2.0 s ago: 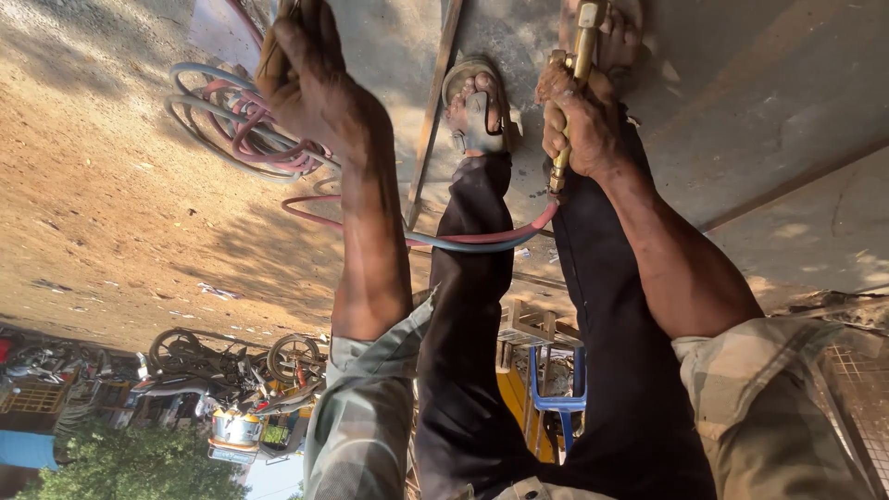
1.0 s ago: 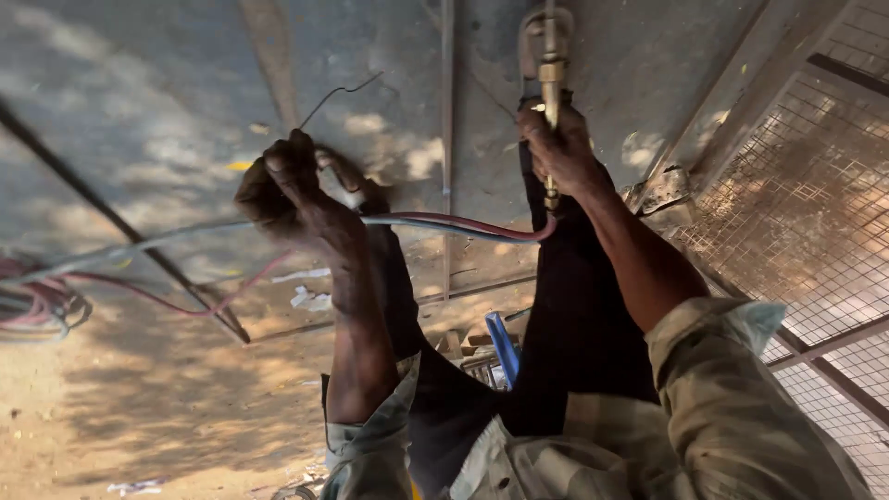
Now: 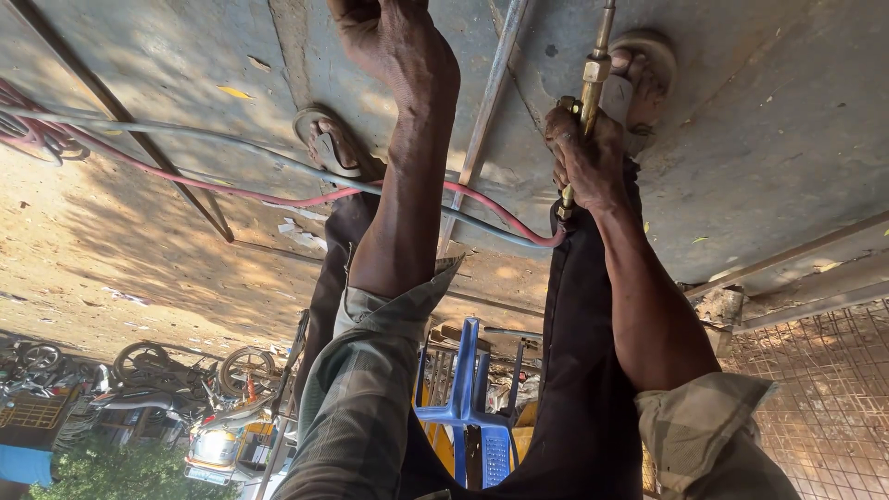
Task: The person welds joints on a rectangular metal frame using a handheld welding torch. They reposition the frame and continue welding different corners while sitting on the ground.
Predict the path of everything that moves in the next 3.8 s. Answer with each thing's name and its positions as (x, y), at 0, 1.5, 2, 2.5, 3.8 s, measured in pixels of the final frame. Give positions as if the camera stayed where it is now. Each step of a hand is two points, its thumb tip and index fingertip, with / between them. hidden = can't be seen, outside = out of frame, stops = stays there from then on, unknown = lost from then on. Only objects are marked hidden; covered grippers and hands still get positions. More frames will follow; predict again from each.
right hand: (554, 117)/(554, 131) (572, 107)/(569, 111) stops

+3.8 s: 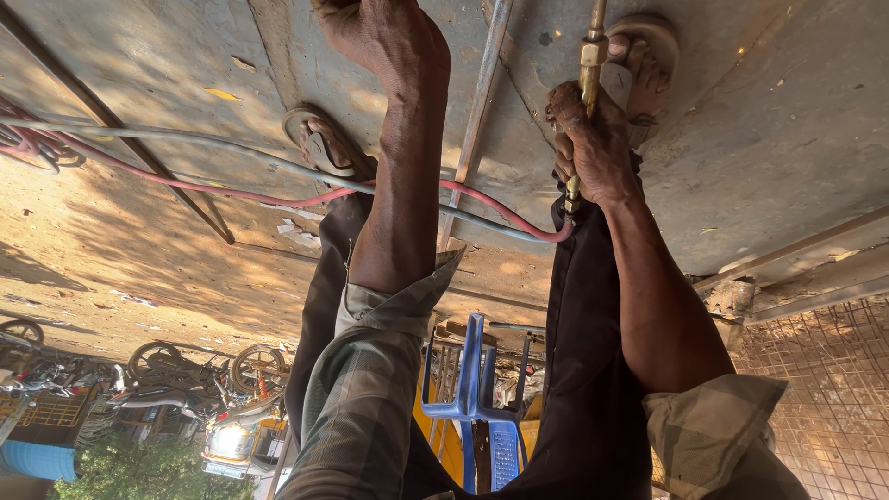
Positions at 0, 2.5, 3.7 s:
brass gas welding torch with hoses: (592, 67) (599, 71) (765, 280)
right hand: (562, 99)/(558, 105) (572, 104)/(564, 108) (733, 287)/(715, 269)

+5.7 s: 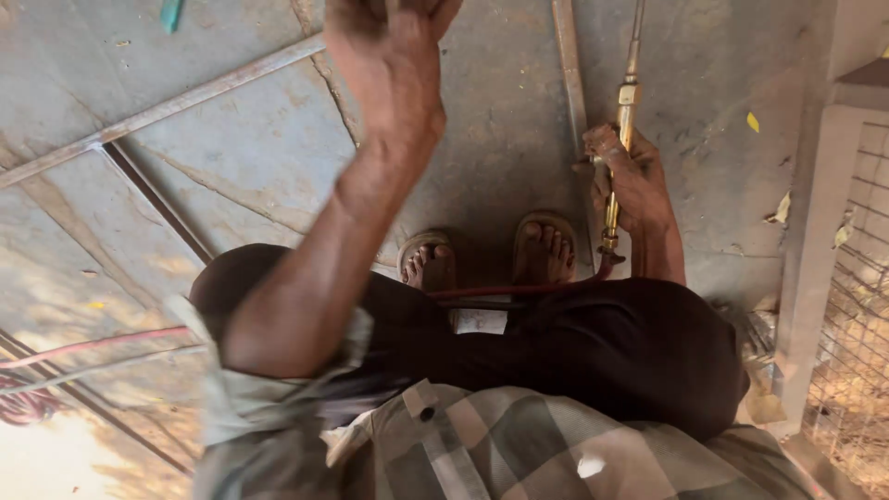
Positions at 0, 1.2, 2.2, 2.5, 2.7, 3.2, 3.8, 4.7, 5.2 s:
brass gas welding torch with hoses: (626, 108) (613, 88) (610, 86) (610, 87) (609, 86) (606, 86) stops
right hand: (605, 125)/(590, 135) (592, 113)/(576, 124) (592, 112)/(573, 125) (592, 110)/(573, 125) (591, 110)/(573, 126) (588, 109)/(571, 123) stops

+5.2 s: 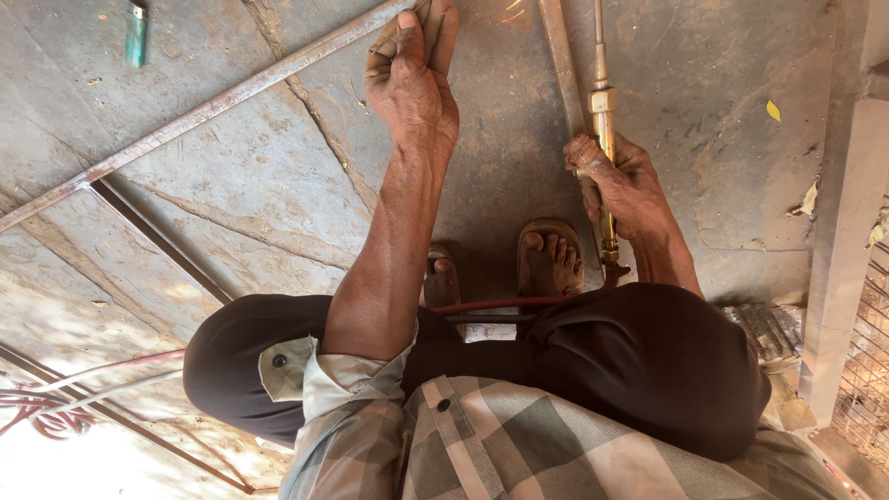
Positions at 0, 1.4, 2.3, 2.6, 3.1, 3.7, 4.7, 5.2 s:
brass gas welding torch with hoses: (603, 114) (602, 113) (599, 113) (596, 113) (594, 113) hidden outside outside
left hand: (401, 2)/outside outside outside outside outside outside outside unknown
right hand: (583, 144)/(568, 152) (583, 143)/(567, 151) (580, 143)/(565, 150) (578, 144)/(564, 151) (579, 143)/(563, 152) (431, 123)/(437, 129) outside outside

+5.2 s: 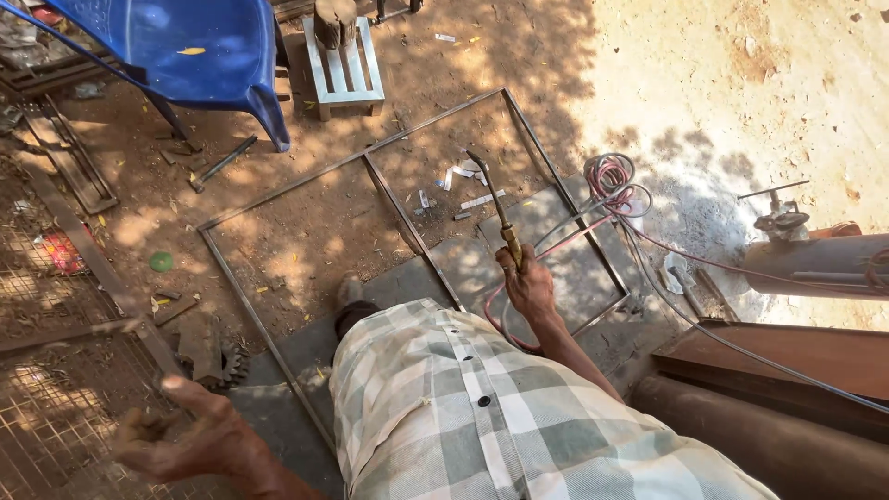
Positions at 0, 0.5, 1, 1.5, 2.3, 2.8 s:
brass gas welding torch with hoses: (511, 240) (531, 274) (467, 260) (283, 120) (332, 186) (216, 187)
left hand: (161, 392)/(150, 416) (63, 431)/(80, 460) outside outside outside (103, 306)/(98, 310)
right hand: (501, 254)/(510, 256) (515, 284)/(522, 288) (447, 272)/(457, 276) (269, 154)/(294, 163) (314, 206)/(350, 208) (222, 202)/(228, 210)

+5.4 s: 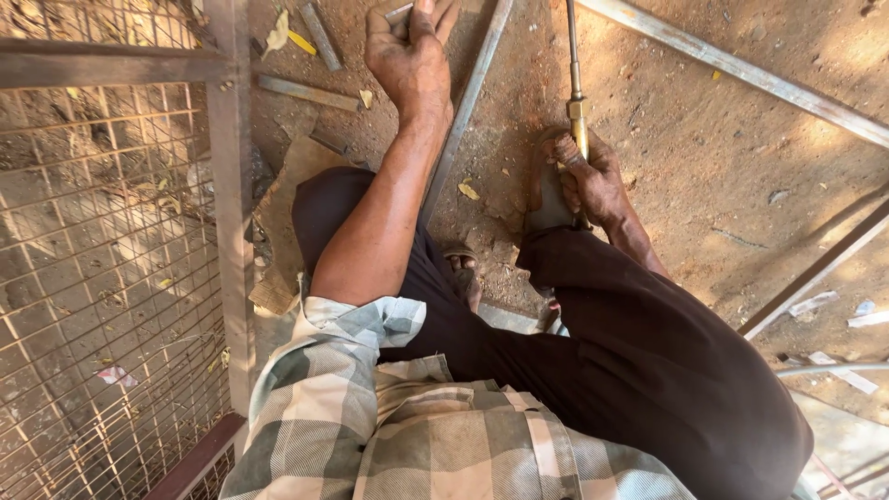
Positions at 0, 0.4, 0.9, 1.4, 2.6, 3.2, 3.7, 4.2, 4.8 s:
thin metal filler wire: (403, 10) outside stops

